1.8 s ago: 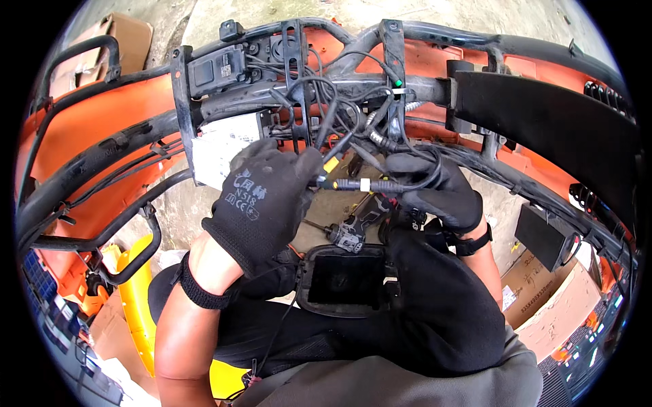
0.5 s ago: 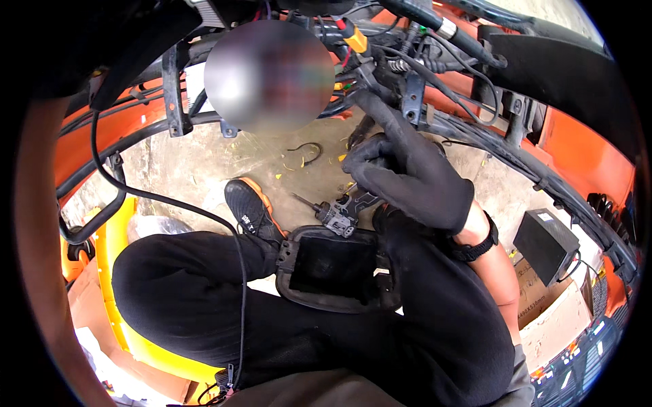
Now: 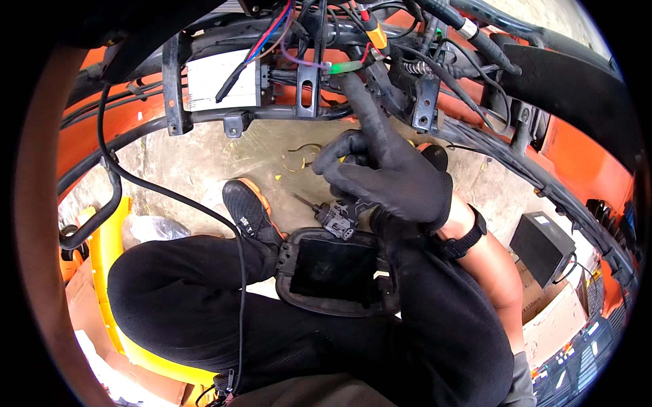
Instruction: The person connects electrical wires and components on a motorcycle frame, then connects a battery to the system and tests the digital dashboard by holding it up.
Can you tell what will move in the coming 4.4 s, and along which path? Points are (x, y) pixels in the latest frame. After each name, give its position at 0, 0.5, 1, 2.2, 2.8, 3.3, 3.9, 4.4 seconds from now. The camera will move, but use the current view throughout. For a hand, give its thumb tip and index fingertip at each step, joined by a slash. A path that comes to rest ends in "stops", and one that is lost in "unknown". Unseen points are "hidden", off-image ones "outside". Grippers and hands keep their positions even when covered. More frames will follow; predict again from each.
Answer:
silver controller box with wires: (221, 0) (224, 1) (226, 1) hidden hidden hidden hidden (198, 71)
thick black cable with white band: (468, 30) (490, 49) (464, 27) (463, 26) (464, 27) (467, 32) (467, 65) (399, 130)
left hand: outside outside outside outside outside outside (363, 13)/outside (298, 124)/(315, 111)
right hand: (330, 171)/(345, 81) (326, 183)/(326, 101) (337, 185)/(340, 108) (348, 150)/(357, 91) (348, 152)/(360, 87) (344, 154)/(353, 91) (354, 169)/(352, 105) (418, 152)/(368, 118)

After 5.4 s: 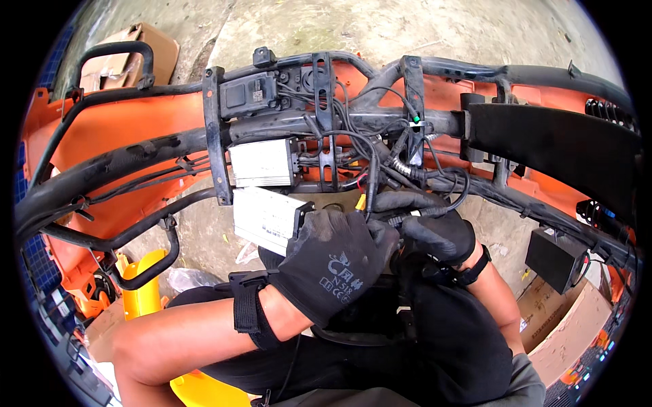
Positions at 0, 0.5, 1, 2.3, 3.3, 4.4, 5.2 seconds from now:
silver controller box with wires: (270, 219) (288, 235) hidden hidden hidden hidden hidden
black cable with yellow plug: hidden hidden (335, 209) (345, 219) (340, 211) (356, 212) (356, 228)
left hand: (360, 244)/(364, 234) (349, 263)/(361, 236) (337, 233)/(340, 218) (351, 235)/(355, 203) (347, 230)/(344, 210) (358, 248)/(366, 222) (351, 237)/(358, 219)

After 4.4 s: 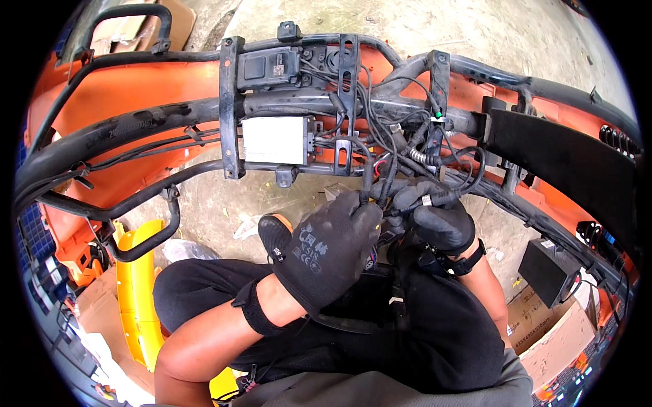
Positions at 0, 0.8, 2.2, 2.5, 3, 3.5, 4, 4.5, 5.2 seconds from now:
silver controller box with wires: hidden hidden (300, 226) (305, 204) (313, 174) (274, 155) (263, 145) (268, 134) (240, 132)
thick black cable with white band: (426, 200) (422, 197) (457, 188) (460, 181) (447, 177) (398, 185) (382, 175) (377, 184) (380, 186)
black cable with yellow plug: (367, 198) (365, 215) hidden hidden hidden hidden hidden hidden hidden
left hand: (364, 236)/(376, 211) (359, 223)/(368, 206) (395, 221)/(409, 163) (370, 234)/(351, 140) (282, 177)/(295, 132) (240, 160)/(273, 113) (234, 157)/(265, 104) (261, 169)/(277, 104) (291, 176)/(316, 143)
right hand: (417, 213)/(398, 200) (415, 212)/(394, 198) (359, 255)/(341, 227) (351, 242)/(331, 187) (342, 222)/(324, 195) (397, 228)/(379, 199) (401, 216)/(393, 204) (407, 204)/(402, 201) (415, 197)/(410, 197)

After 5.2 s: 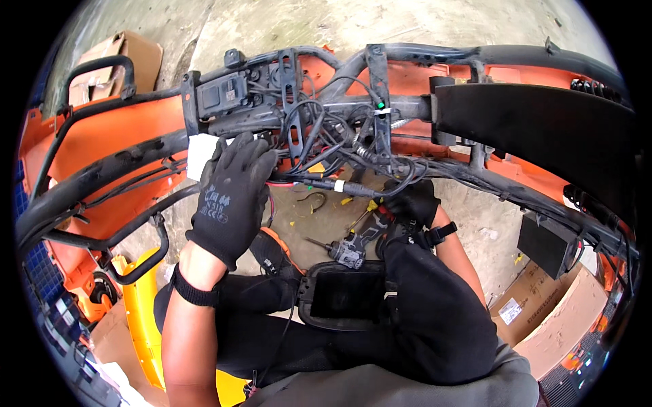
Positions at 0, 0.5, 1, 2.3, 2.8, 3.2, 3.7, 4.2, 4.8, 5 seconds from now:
silver controller box with wires: (206, 157) (219, 165) stops
black cable with green plug: (381, 105) (381, 105) (381, 105) (381, 105) hidden hidden hidden (341, 120) (344, 119) (374, 112)
left hand: (257, 189)/(274, 156) (278, 180)/(283, 151) (298, 190)/(308, 173) (302, 186)/(306, 158) (311, 195)/(326, 172) (309, 196)/(327, 176) (314, 197)/(327, 175) (297, 169)/(303, 154) (299, 171)/(305, 155) (307, 176)/(310, 160)
right hand: (392, 190)/(388, 191) (394, 186)/(390, 190) (394, 187)/(390, 191) (396, 195)/(392, 196) (385, 125)/(377, 96) (375, 84)/(370, 72) (356, 102)/(349, 94) (349, 105)/(329, 102) (351, 102)/(333, 104) (367, 90)/(344, 87)

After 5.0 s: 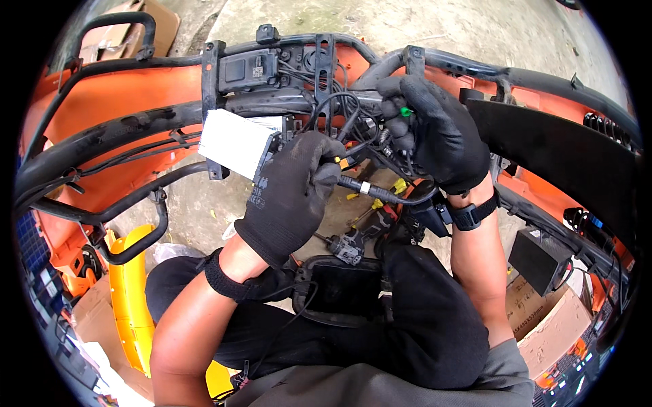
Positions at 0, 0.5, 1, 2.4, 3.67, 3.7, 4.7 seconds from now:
black cable with yellow plug: (337, 160) hidden hidden (314, 195) (285, 173) stops
black cable with green plug: (405, 112) (408, 105) (418, 111) stops
thin black looped cable: hidden hidden hidden (410, 159) (423, 164) (423, 165) (428, 181)
left hand: (332, 167)/(337, 151) (339, 178)/(342, 159) (336, 181)/(335, 161) (317, 182)/(315, 167) (314, 162)/(306, 160) (313, 162)/(306, 159) (317, 166)/(308, 166)
right hand: (407, 90)/(383, 82) (415, 97)/(404, 93) (428, 99)/(409, 102) (429, 170)/(417, 153) (431, 193)/(423, 172) (428, 198)/(420, 176) (439, 197)/(431, 186)

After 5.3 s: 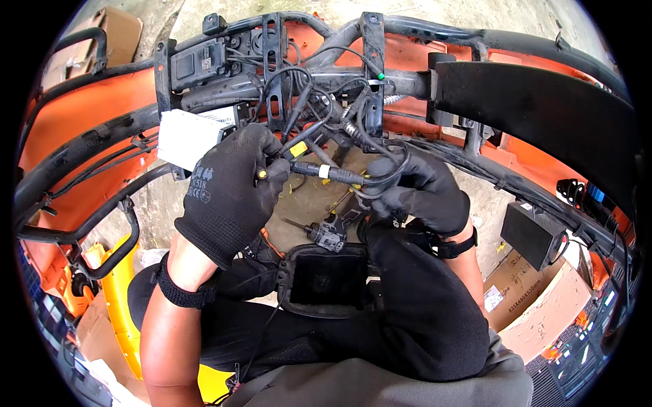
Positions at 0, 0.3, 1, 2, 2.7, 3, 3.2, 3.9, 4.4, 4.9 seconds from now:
black cable with yellow plug: (262, 174) (288, 171) hidden (288, 187) (294, 184) (296, 189) (298, 188) hidden hidden hidden
thin black looped cable: (382, 163) (358, 162) (359, 164) (357, 157) (362, 155) (369, 148) (375, 143) (403, 31) (401, 21) (408, 55)
left hand: (278, 167)/(270, 153) (293, 182)/(304, 152) (294, 196)/(308, 169) (300, 190)/(305, 164) (306, 185)/(310, 166) (305, 189)/(309, 167) (303, 191)/(308, 167) (301, 194)/(291, 112) (301, 159)/(277, 109) (325, 140)/(314, 107)
right hand: (390, 197)/(372, 172) (373, 201)/(355, 175) (361, 198)/(334, 184) (359, 196)/(347, 191) (376, 169)/(359, 166) (418, 168)/(420, 141) (384, 159)/(385, 142) (392, 58)/(419, 7) (363, 54)/(377, 62) (366, 84)/(365, 105)

